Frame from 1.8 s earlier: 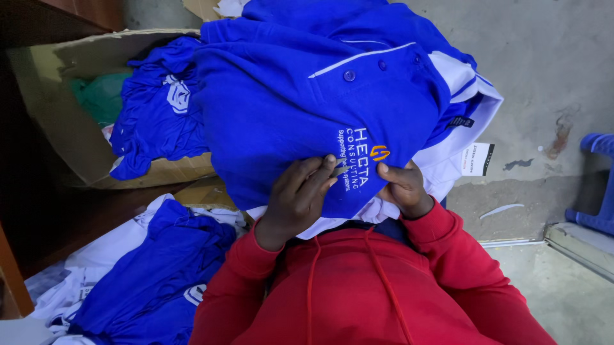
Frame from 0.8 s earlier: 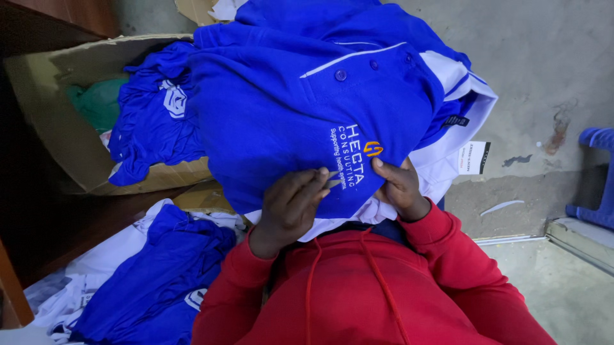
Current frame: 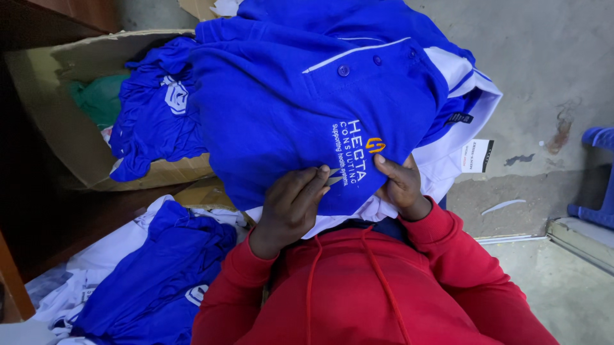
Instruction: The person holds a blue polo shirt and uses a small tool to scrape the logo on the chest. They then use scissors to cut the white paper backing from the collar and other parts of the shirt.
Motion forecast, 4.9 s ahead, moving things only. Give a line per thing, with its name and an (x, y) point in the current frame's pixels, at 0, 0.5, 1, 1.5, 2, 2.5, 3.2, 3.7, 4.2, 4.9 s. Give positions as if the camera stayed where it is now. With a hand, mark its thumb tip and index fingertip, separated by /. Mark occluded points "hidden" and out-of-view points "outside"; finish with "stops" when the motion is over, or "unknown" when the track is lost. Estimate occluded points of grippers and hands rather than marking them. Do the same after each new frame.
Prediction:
blue polo shirt with white collar and logo: (327, 113) (326, 116) (328, 115) (326, 124) (326, 128) (327, 121) (328, 128) (237, 116) (456, 174) (456, 174)
blue polo shirt with white collar and logo: (161, 111) (161, 111) (161, 111) (161, 111) (161, 111) (161, 111) (161, 111) (154, 113) (194, 104) (279, 160)
small metal thread snips: (332, 176) (334, 177) (335, 172) (322, 150) (309, 127) (295, 104) (200, 106) hidden hidden (202, 135)
left hand: (328, 191)/(331, 174) (331, 190)/(335, 173) (326, 183)/(334, 171) (343, 211)/(328, 167) (327, 235)/(337, 241) (299, 113)/(299, 77) (215, 114)/(227, 88) (161, 134)/(166, 133) (236, 214)/(266, 200) (189, 139)/(196, 104)
right hand: (376, 160)/(372, 132) (376, 160)/(374, 132) (374, 163)/(375, 131) (384, 160)/(381, 136) (423, 161)/(406, 142) (431, 159)/(409, 144) (471, 166)/(514, 142) (343, 124)/(343, 88) (347, 168)/(305, 154) (346, 247)/(332, 249)

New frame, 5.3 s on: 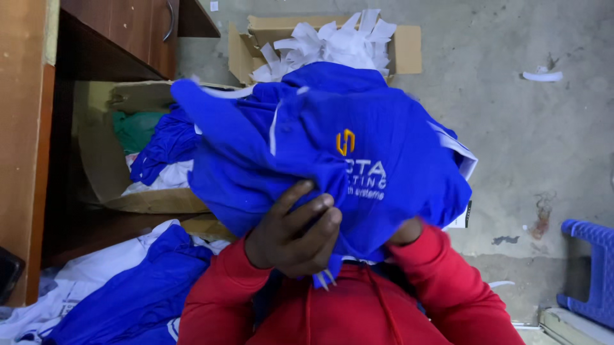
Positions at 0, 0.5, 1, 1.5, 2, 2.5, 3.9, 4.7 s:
blue polo shirt with white collar and logo: (321, 168) (316, 179) (306, 176) (307, 177) (303, 177) stops
small metal thread snips: (325, 278) (299, 212) (279, 160) (327, 132) (355, 214) (355, 213) (353, 209) (350, 199)
left hand: (330, 220)/(335, 229) (242, 212)/(250, 198) (303, 163)/(272, 137) (343, 147)/(319, 114) (357, 236)/(348, 209) (357, 233)/(349, 208) (353, 226)/(348, 212) (345, 216)/(347, 197)
right hand: (342, 237)/(342, 241) (435, 242)/(432, 236) (338, 190)/(350, 185) (363, 197)/(359, 194) (377, 197)/(377, 210) (384, 200)/(377, 209) (380, 197)/(374, 205) (380, 190)/(375, 189)

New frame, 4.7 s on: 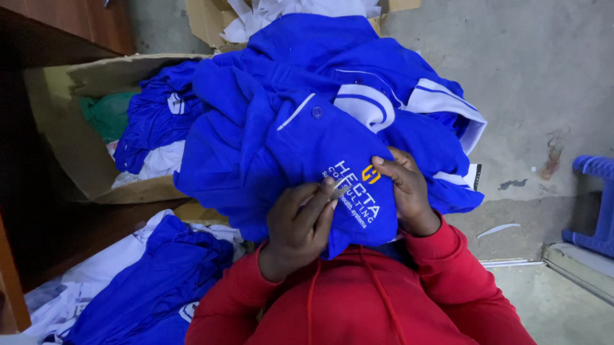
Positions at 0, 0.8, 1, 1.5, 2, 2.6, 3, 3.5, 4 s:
left hand: (335, 206)/(335, 187) (327, 209)/(331, 192) (331, 208)/(333, 190) (322, 204)/(328, 191) (324, 203)/(326, 187) (323, 205)/(325, 187) (323, 205)/(326, 187) (326, 201)/(329, 187) (328, 196)/(331, 184)
right hand: (376, 166)/(370, 165) (376, 167)/(371, 162) (376, 167)/(370, 162) (379, 168)/(374, 163) (375, 169)/(371, 163) (388, 172)/(382, 164) (383, 170)/(376, 162) stops

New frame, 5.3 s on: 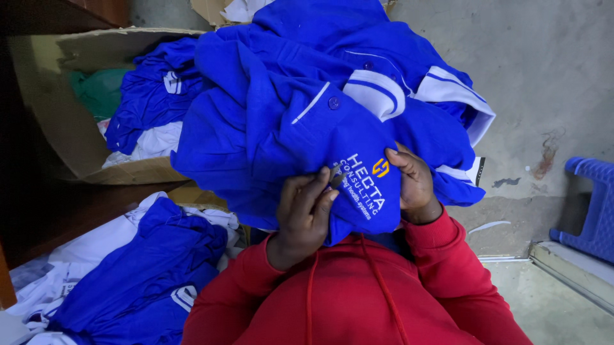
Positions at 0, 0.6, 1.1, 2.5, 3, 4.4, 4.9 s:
left hand: (332, 195)/(327, 174) (325, 190)/(324, 175) (327, 193)/(324, 175) (331, 196)/(335, 176) (335, 195)/(340, 175) (330, 202)/(336, 184) (331, 201)/(337, 182)
right hand: (389, 159)/(377, 148) (388, 159)/(373, 148) (389, 156)/(376, 145) (399, 156)/(394, 151) (393, 156)/(387, 150) (389, 157)/(383, 150) (387, 157)/(381, 150)

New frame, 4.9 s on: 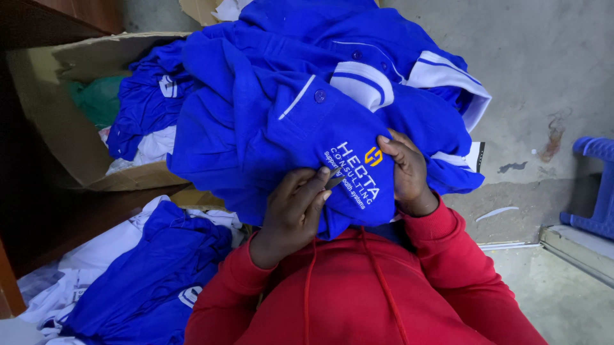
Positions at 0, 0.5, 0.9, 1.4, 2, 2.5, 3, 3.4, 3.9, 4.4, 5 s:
small metal thread snips: (334, 178) (337, 175) (336, 174) (334, 176) (344, 180) (348, 174) (345, 177) (354, 189) stops
left hand: (327, 197)/(331, 177) (329, 192)/(335, 176) (328, 191)/(333, 174) (332, 191)/(336, 174) (338, 198)/(341, 178) (338, 190)/(347, 177) (340, 196)/(345, 180) (347, 209)/(349, 189) (351, 206)/(353, 186) stops
right hand: (383, 150)/(377, 143) (380, 148)/(373, 141) (377, 146)/(370, 139) (374, 148)/(368, 140) (354, 155)/(366, 156) (353, 152)/(366, 155) (354, 152)/(370, 160) (350, 155)/(367, 163) (349, 155)/(369, 163) (349, 153)/(372, 164) (350, 151)/(370, 158)

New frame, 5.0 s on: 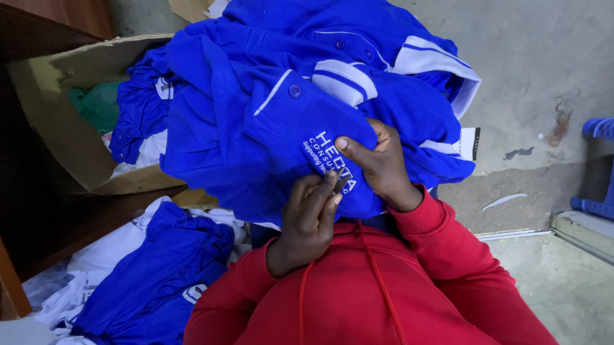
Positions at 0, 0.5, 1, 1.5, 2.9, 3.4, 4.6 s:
left hand: (336, 200)/(336, 179) (336, 194)/(337, 176) (335, 193)/(336, 174) (337, 206)/(341, 187) (340, 195)/(349, 181) (338, 197)/(342, 179) (323, 199)/(329, 179)
right hand: (336, 146)/(356, 151) (337, 144)/(355, 152) (337, 142)/(357, 151) (340, 140)/(358, 152) (336, 135)/(348, 141) (341, 136)/(352, 144) (344, 138)/(348, 146)

